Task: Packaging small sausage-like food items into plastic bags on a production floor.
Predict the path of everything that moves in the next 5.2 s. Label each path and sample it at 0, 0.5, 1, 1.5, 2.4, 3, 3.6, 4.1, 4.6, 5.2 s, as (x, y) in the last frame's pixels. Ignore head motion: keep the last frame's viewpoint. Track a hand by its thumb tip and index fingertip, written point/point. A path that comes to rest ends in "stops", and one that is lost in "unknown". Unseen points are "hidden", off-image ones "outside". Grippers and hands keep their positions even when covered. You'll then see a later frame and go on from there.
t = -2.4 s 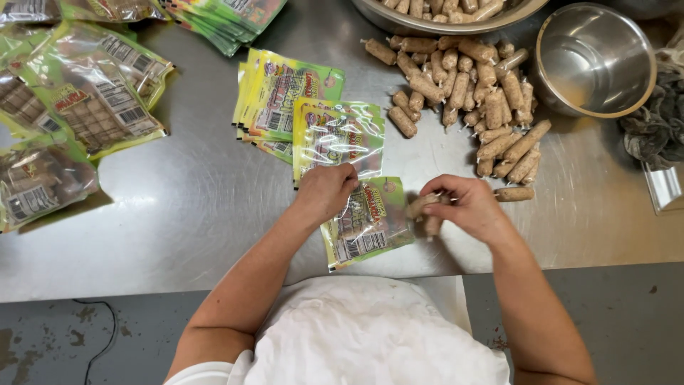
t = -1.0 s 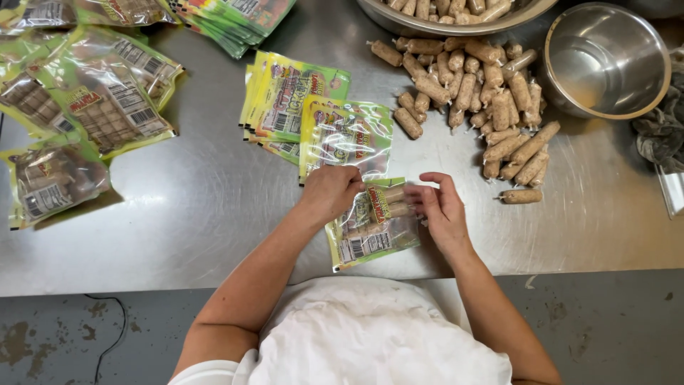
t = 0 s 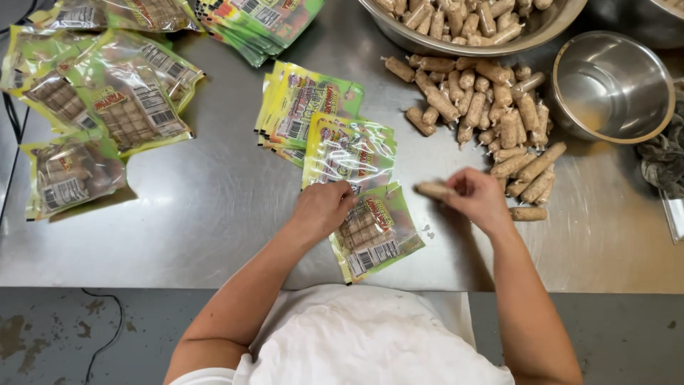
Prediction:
green and yellow plastic bag: (374, 232) (375, 234) (373, 232) (133, 54) (164, 50) stops
green and yellow plastic bag: (349, 153) (349, 153) (349, 153) (349, 153) (349, 158) (360, 187) (364, 191) (366, 208) (420, 225) (467, 204)
small sausage: (434, 190) (376, 210) hidden hidden hidden hidden hidden hidden hidden hidden
pair of small sausages: hidden hidden hidden hidden (431, 158) (435, 167) (406, 198) (366, 207) (419, 222) (472, 219)
left hand: (350, 201)/(347, 200) (361, 193)/(359, 194) (358, 196)/(354, 194) (133, 70)/(83, 48) (384, 182)/(376, 181) (388, 197)/(384, 193) (401, 203)/(398, 201) (374, 169)/(372, 166) (360, 153)/(359, 146) (339, 194)/(337, 180)
right hand: (444, 200)/(450, 187) (414, 185)/(406, 183) (393, 216)/(390, 176) (438, 184)/(437, 179) (429, 167)/(426, 152) (441, 173)/(445, 170) (411, 197)/(416, 185) (370, 224)/(364, 208) (434, 249)/(438, 237) (479, 246)/(493, 179)

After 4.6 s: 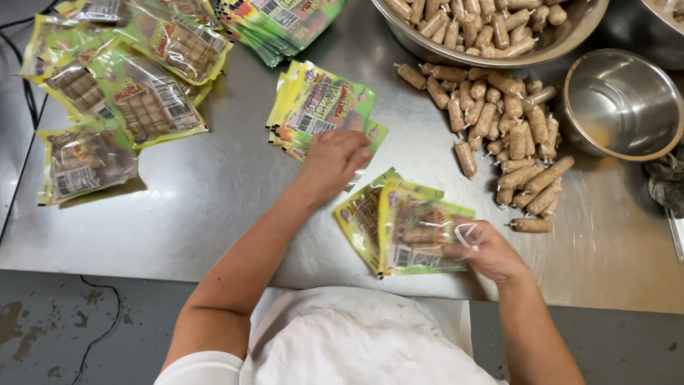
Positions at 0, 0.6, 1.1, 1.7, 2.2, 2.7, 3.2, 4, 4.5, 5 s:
green and yellow plastic bag: (425, 230) (475, 212) (435, 233) (407, 244) (406, 244) (397, 238) stops
green and yellow plastic bag: hidden hidden (434, 190) (361, 154) stops
green and yellow plastic bag: (367, 214) (370, 207) (314, 174) stops
pair of small sausages: (424, 227) (479, 226) (434, 241) hidden hidden hidden hidden hidden hidden hidden
pair of small sausages: hidden hidden hidden hidden hidden hidden hidden (462, 235) (414, 231) hidden
left hand: (369, 156)/(369, 149) (346, 195)/(345, 181) (399, 199)/(396, 200) (405, 193)/(411, 183) (417, 209)/(412, 209) (390, 204)/(383, 205) (387, 205)/(383, 205) (385, 202)/(380, 205) (398, 208)/(390, 205) (392, 212)/(382, 210)
right hand: (438, 254)/(443, 243) (485, 253)/(502, 187) (448, 268)/(457, 208) (419, 264)/(409, 241) (397, 262)/(406, 255) (483, 193)/(482, 179) (455, 152)/(452, 117) (461, 238)/(462, 219) (448, 217)/(444, 200) (460, 203)/(473, 179)

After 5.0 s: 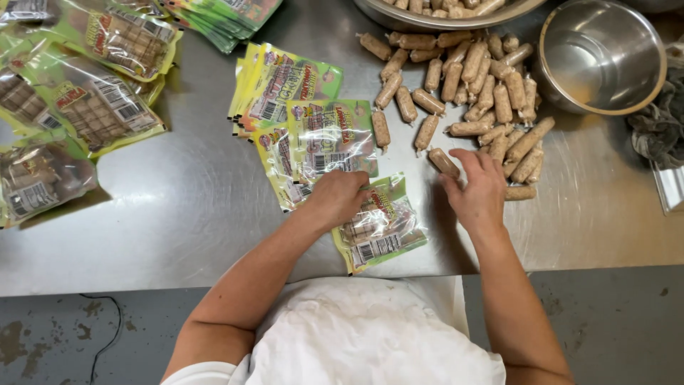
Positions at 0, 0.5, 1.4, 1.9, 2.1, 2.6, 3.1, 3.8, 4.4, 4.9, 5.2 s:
green and yellow plastic bag: (377, 224) (374, 225) (361, 210) (25, 19) stops
green and yellow plastic bag: (332, 137) (332, 137) (332, 137) (332, 137) (332, 137) (332, 139) (330, 137) (351, 192) (351, 189) (360, 203) (360, 212)
small sausage: (444, 163) (391, 203) hidden hidden hidden hidden hidden hidden hidden hidden hidden
pair of small sausages: (404, 130) (404, 130) (404, 130) (404, 130) (404, 130) (421, 135) (390, 114) (429, 209) (409, 204) (384, 215) (359, 210)
left hand: (370, 196)/(361, 195) (356, 190)/(351, 190) (336, 187)/(334, 195) (111, 89)/(110, 84) (275, 150)/(275, 146) (339, 191)/(334, 168) (331, 172)/(330, 171) (392, 217)/(383, 204) (379, 200)/(373, 200) (401, 220)/(396, 213) (364, 174)/(360, 176)
right hand: (440, 179)/(451, 153) (397, 204)/(403, 192) (432, 185)/(426, 137) (454, 178)/(451, 165) (453, 188)/(451, 174) (433, 130)/(443, 118) (376, 123)/(372, 111) (429, 220)/(432, 197) (418, 214)/(427, 201) (393, 233)/(393, 203) (374, 221)/(382, 222)

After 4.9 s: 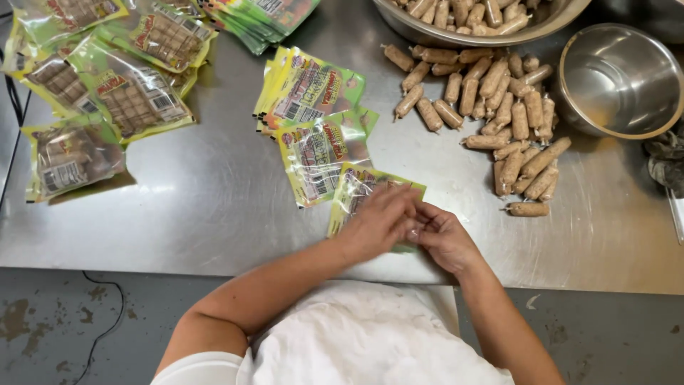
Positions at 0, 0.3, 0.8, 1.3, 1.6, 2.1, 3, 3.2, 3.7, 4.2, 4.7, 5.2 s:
green and yellow plastic bag: (374, 205) (373, 216) (375, 214) (380, 230) (377, 228) (376, 227) (380, 226) (374, 230) (373, 230) (365, 233) (363, 233) (353, 235)
pair of small sausages: (398, 219) (373, 212) (373, 210) hidden hidden hidden hidden hidden hidden hidden hidden hidden
pair of small sausages: hidden (508, 173) (508, 173) (514, 169) (466, 197) (416, 229) (376, 215) hidden hidden hidden hidden hidden
small sausage: (485, 141) (485, 141) (485, 141) (485, 141) (485, 141) (485, 141) (485, 141) (479, 145) (411, 214) (369, 208) hidden hidden
left hand: (415, 224)/(411, 216) (381, 178)/(377, 179) (375, 172)/(369, 173) (369, 191)/(364, 192) (362, 191)/(356, 192) (365, 190)/(362, 190) (371, 195)/(367, 193) (362, 198)/(357, 197) (364, 215)/(352, 208) (352, 197)/(346, 197) stops
right hand: (405, 237)/(407, 208) (387, 224)/(394, 226) (379, 234)/(387, 224) (498, 181)/(513, 167) (466, 217)/(472, 207) (424, 241)/(429, 221) (422, 186)/(405, 175) (483, 156)/(490, 142) (417, 223)/(417, 206) (382, 201)/(384, 178) (381, 226)/(373, 176) (391, 255)/(383, 200)

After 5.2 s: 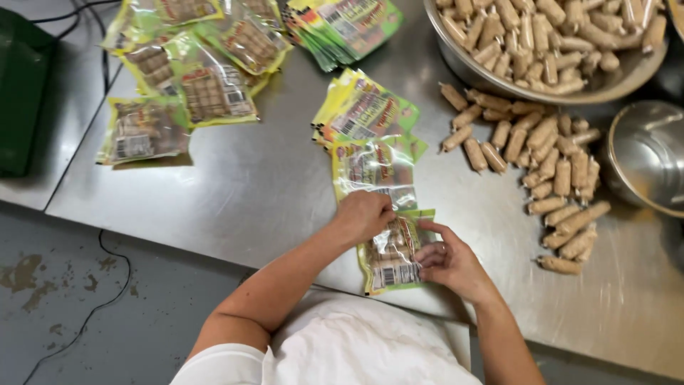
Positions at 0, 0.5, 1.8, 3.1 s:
green and yellow plastic bag: (395, 251) (398, 258) (225, 3) (225, 3)
green and yellow plastic bag: (373, 171) (373, 171) (382, 177) (392, 219)
left hand: (394, 216)/(388, 216) (428, 230)/(421, 226) (394, 215)/(394, 216) (436, 252)/(431, 255)
right hand: (420, 280)/(421, 225) (438, 258)/(445, 226) (470, 160)/(475, 136) (410, 246)/(403, 230)

